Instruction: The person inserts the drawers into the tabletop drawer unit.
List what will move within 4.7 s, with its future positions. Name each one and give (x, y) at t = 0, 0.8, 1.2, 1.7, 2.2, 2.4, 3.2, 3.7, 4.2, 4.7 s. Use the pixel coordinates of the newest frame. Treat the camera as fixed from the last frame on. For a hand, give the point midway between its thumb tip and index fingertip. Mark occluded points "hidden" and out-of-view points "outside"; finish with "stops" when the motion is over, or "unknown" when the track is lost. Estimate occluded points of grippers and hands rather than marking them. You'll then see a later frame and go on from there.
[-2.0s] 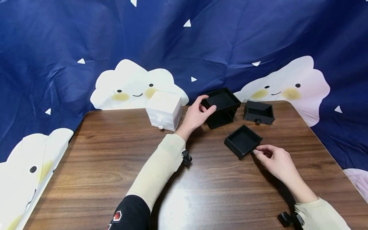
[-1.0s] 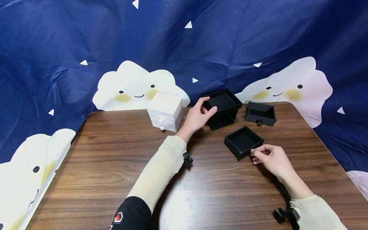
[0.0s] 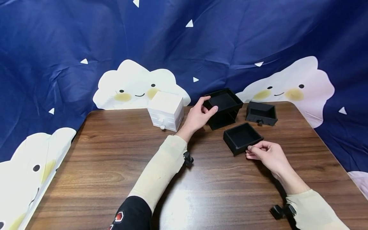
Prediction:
black drawer with knob: (243, 139) (236, 132) (232, 130) (230, 129) (229, 128) (228, 127) (227, 126) (226, 125) (225, 124) (223, 122)
right hand: (252, 149) (245, 141) (242, 140) (240, 139) (239, 137) (237, 136) (237, 134) (235, 132) (233, 128) (231, 126)

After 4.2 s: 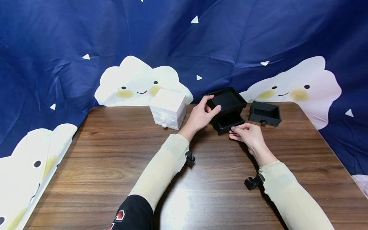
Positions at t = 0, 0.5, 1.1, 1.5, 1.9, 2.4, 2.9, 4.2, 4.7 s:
right hand: (236, 128) (234, 126) (233, 124) (233, 123) (236, 125) (245, 125) (258, 124) (269, 121) (266, 122)

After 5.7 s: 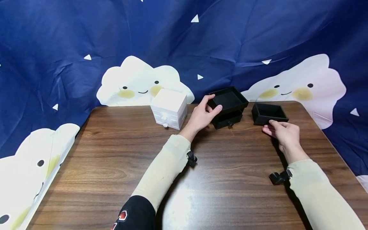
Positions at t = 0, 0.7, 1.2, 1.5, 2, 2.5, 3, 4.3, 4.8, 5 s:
black drawer with knob: (269, 114) (271, 116) (269, 118) (268, 120) (263, 123) (256, 125) (249, 124) (238, 122) stops
right hand: (272, 121) (275, 124) (274, 127) (274, 130) (269, 134) (262, 135) (254, 135) (245, 133) stops

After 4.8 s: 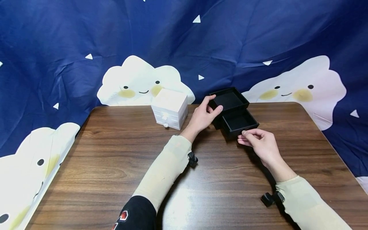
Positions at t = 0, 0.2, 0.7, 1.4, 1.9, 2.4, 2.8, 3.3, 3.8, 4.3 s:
black drawer with knob: (239, 122) (239, 122) (239, 122) (239, 122) (239, 122) (238, 120) (236, 118) (233, 117) (232, 116) (231, 115)
right hand: (246, 133) (246, 133) (246, 134) (247, 133) (246, 132) (244, 129) (241, 125) (238, 121) (236, 118) (235, 117)

